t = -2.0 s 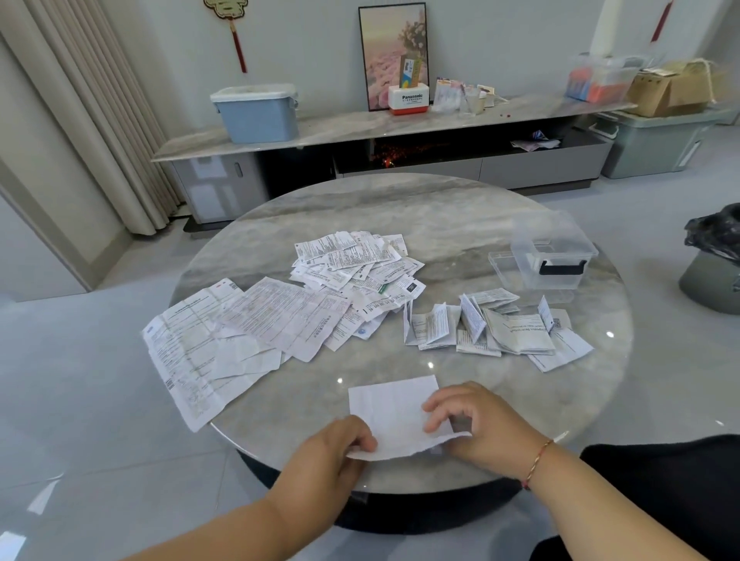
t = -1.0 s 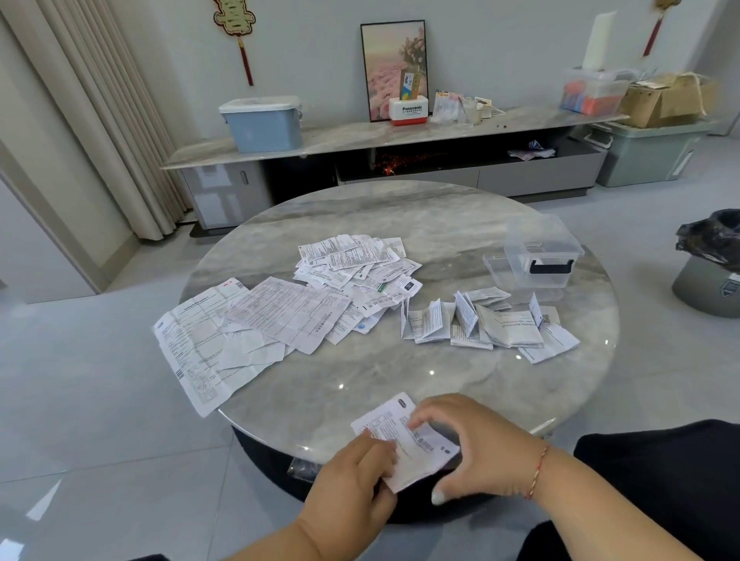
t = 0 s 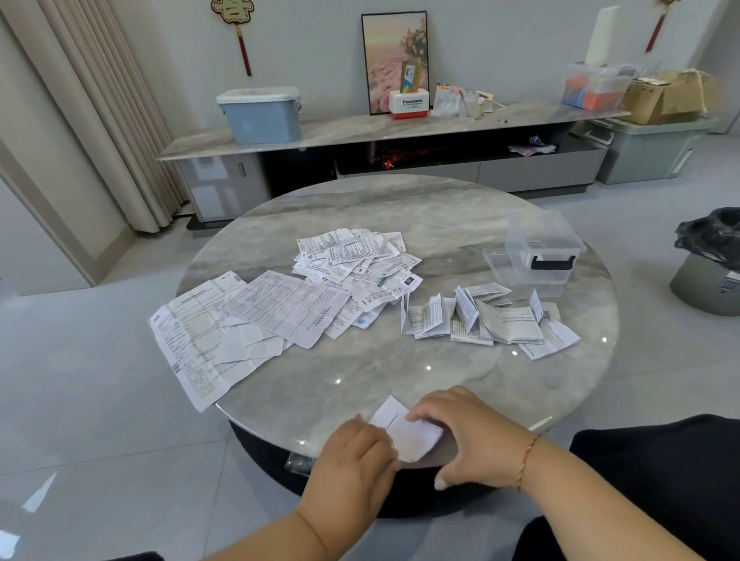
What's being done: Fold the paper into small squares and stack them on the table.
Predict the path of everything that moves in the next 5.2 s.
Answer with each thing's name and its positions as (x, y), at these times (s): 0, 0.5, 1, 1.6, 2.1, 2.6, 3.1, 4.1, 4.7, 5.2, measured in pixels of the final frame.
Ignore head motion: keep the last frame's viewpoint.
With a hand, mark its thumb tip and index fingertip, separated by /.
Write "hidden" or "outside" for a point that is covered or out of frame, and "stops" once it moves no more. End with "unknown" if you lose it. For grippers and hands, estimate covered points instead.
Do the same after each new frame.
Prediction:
white leaflet with title and dark logo: (406, 431) (393, 427) (400, 429) (523, 320) (518, 325) stops
pale pink printed sheet: (287, 307) (287, 307) (287, 307) (287, 307) (290, 303) (357, 365) (369, 399) (415, 401) (439, 453) (401, 413)
left hand: (394, 457)/(393, 455) (388, 458)/(384, 431) (389, 412)/(385, 422) (328, 357)/(317, 340) (306, 350)/(305, 345) (327, 402)/(328, 396) (314, 375)/(297, 361) (423, 505)/(417, 419) (398, 449)/(410, 451) (376, 450)/(372, 448)
right hand: (431, 485)/(402, 417) (397, 423)/(400, 403) (396, 412)/(395, 421) (545, 343)/(534, 338) (521, 337)/(549, 327) (426, 393)/(424, 332) (407, 384)/(419, 350) (442, 367)/(444, 345) (437, 377)/(460, 394) (427, 430)/(419, 417)

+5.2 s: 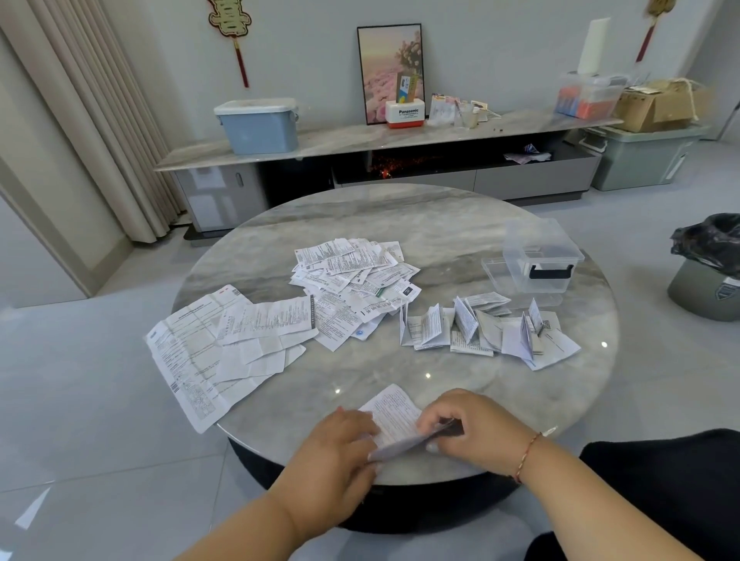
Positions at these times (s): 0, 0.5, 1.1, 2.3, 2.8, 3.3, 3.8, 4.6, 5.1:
pale pink printed sheet: (401, 428) (387, 409) (389, 435) (400, 416) (460, 347) (499, 331) stops
small printed leaflet: (353, 259) (353, 259) (353, 259) (353, 259) (353, 259) (353, 259) (353, 259) (368, 268) (387, 405)
left hand: (376, 467)/(372, 464) (396, 496)/(394, 433) (390, 499)/(391, 459) (389, 417)/(385, 427) (382, 379)/(389, 390) (370, 377)/(378, 379) (361, 296)/(351, 278) (342, 294)/(352, 275) (339, 445)/(364, 413)
right hand: (427, 446)/(419, 433) (401, 422)/(413, 380) (408, 475)/(394, 442) (400, 413)/(388, 416) (493, 349)/(479, 346) (527, 341)/(537, 335) (455, 372)/(466, 360) (441, 371)/(459, 356) (421, 415)/(418, 414)

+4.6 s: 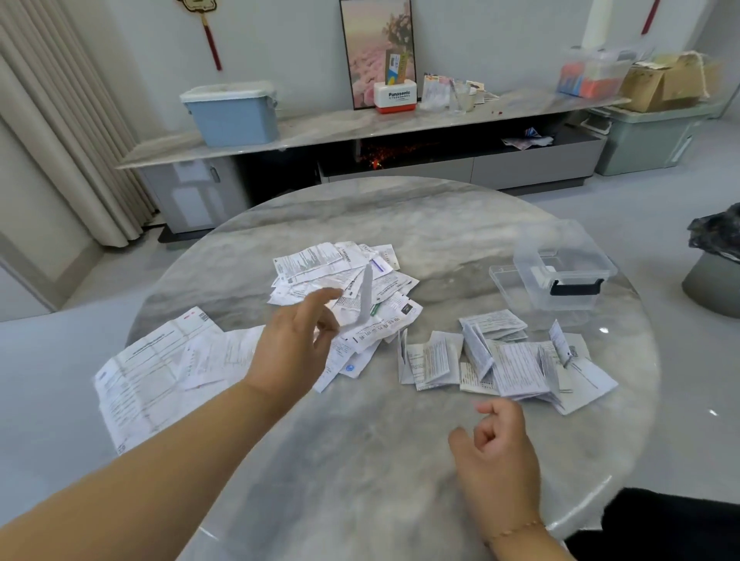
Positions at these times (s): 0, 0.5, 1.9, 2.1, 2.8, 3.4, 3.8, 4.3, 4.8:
small printed leaflet: (356, 296) (385, 488) (388, 547) (392, 543) (421, 477) (495, 394) stops
leaflet with QR code and blue seal: (334, 357) (334, 357) (334, 357) (334, 357) (334, 357) (334, 357) (334, 357) (362, 323) (361, 439)
left hand: (325, 328)/(337, 304) (324, 544)/(357, 498) outside/(373, 530) outside/(379, 559) (396, 464)/(396, 487) (468, 399)/(445, 351) (457, 379)/(440, 339) (339, 328)/(347, 329) (315, 509)/(338, 500)
right hand: (452, 425)/(474, 406) (430, 497)/(428, 505) (394, 559)/(390, 515) (390, 551)/(393, 495) (440, 469)/(446, 490) (522, 387)/(528, 387) (523, 395)/(538, 417) (437, 440)/(457, 457) (419, 487)/(397, 429)

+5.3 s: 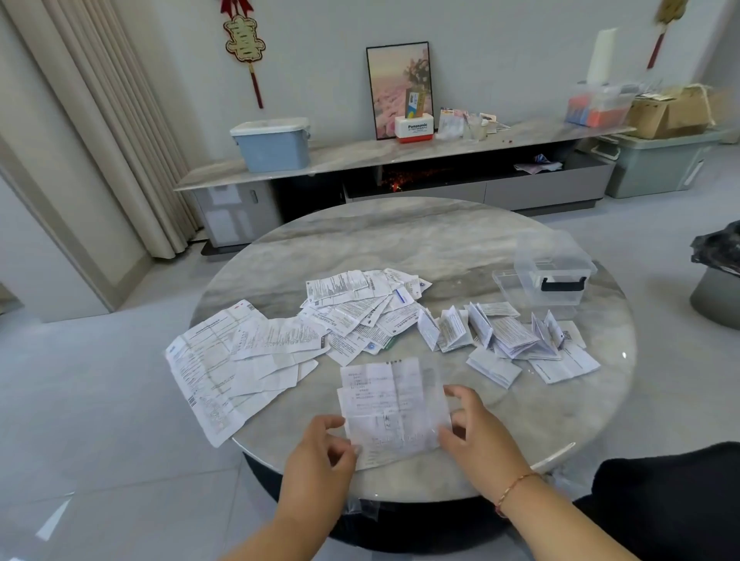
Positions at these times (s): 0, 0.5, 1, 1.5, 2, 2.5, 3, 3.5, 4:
leaflet with QR code and blue seal: (393, 409) (388, 430) (389, 442) (386, 430) (394, 442) (402, 439) (407, 440) (412, 429) (418, 409)
left hand: (355, 446)/(342, 421) (377, 534)/(377, 447) (376, 506)/(375, 442) (363, 455)/(367, 430) (344, 430)/(345, 397) (396, 479)/(394, 476) (397, 474)/(398, 449) (394, 418)/(396, 428) (404, 417)/(400, 413)
right hand: (432, 429)/(440, 387) (406, 455)/(412, 411) (405, 487)/(396, 409) (415, 481)/(396, 446) (425, 421)/(431, 425) (412, 451)/(424, 416) (421, 434)/(427, 410) (416, 418)/(432, 431) (429, 401)/(440, 421)

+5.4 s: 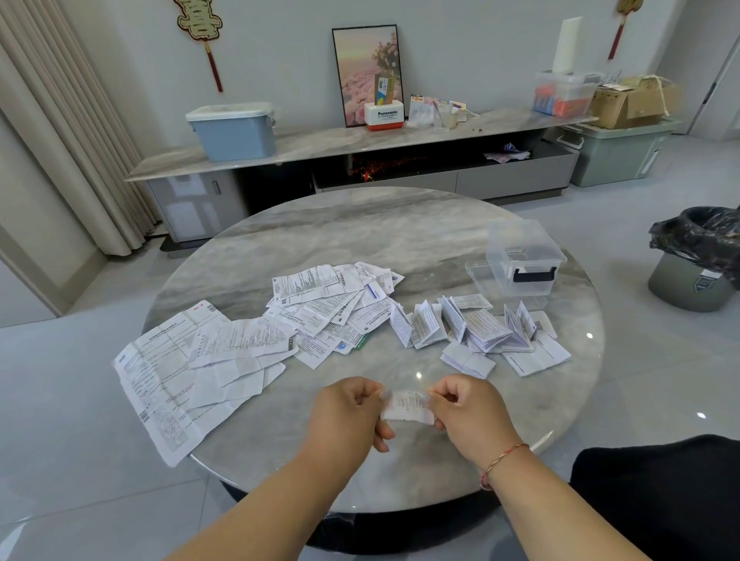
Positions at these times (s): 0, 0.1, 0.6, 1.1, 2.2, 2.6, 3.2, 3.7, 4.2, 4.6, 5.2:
leaflet with QR code and blue seal: (408, 407) (441, 390) (457, 387) stops
narrow white printed leaflet: (240, 340) (240, 340) (240, 340) (248, 336) (376, 453) (378, 450) (375, 450) (377, 450) (381, 454) (360, 459) (363, 465)
left hand: (379, 392)/(384, 401) (362, 382)/(371, 387) (283, 371)/(288, 375) (282, 353)/(257, 345) (340, 456)/(338, 443) outside/(381, 478) (348, 458)/(355, 440) (367, 478)/(363, 434) (345, 474)/(353, 465) (335, 486)/(332, 454) (359, 483)/(354, 461)
right hand: (428, 395)/(430, 408) (459, 384)/(454, 393) (499, 351)/(506, 352) (398, 410)/(402, 396) (395, 447)/(398, 418) (393, 443)/(399, 400) (381, 459)/(381, 446) (383, 435)/(382, 417) (394, 477)/(387, 461) (372, 441)/(372, 417) (370, 492)/(357, 443)

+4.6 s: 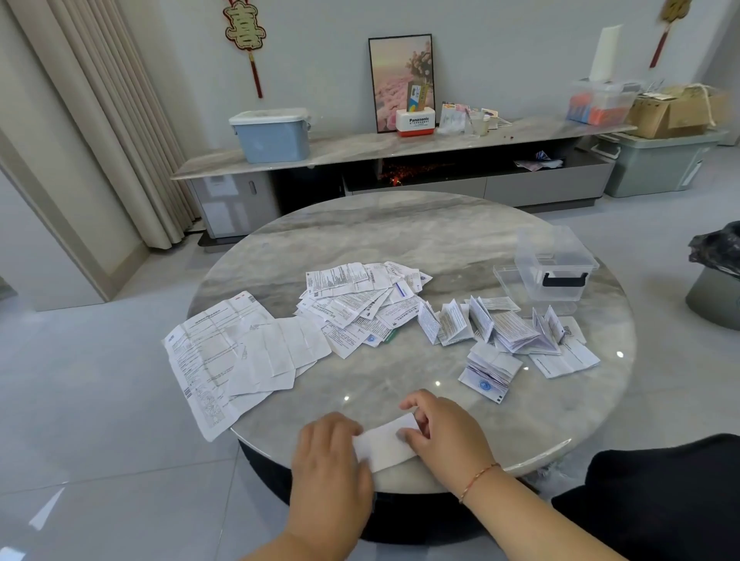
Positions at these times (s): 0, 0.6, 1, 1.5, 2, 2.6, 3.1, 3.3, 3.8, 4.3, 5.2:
narrow white printed leaflet: (386, 443) (390, 447) (386, 458) (408, 423) (488, 357) (496, 353) stops
thin white leaflet with blank back: (290, 344) (290, 344) (290, 344) (290, 344) (290, 344) (291, 335) (333, 352) (343, 371) (406, 419) (401, 433) (405, 434)
large creased sheet with printed tables: (221, 364) (221, 364) (221, 364) (221, 364) (221, 364) (221, 364) (257, 362) (249, 379) stops
left hand: (362, 465)/(361, 435) (385, 463)/(381, 442) (384, 501)/(380, 459) (396, 392)/(393, 412) (415, 343)/(422, 352) (314, 340)/(298, 353) (321, 382)/(314, 396) (334, 398)/(330, 407) (400, 456)/(401, 410) (423, 533)/(416, 455) (388, 434)/(383, 443)
right hand: (398, 427)/(398, 405) (396, 472)/(385, 425) (386, 463)/(380, 435) (416, 404)/(413, 417) (508, 372)/(500, 369) (456, 386)/(461, 370) (454, 393)/(456, 384) (433, 417)/(436, 396) (427, 440)/(425, 442) (429, 448)/(434, 413) (426, 406)/(436, 380)

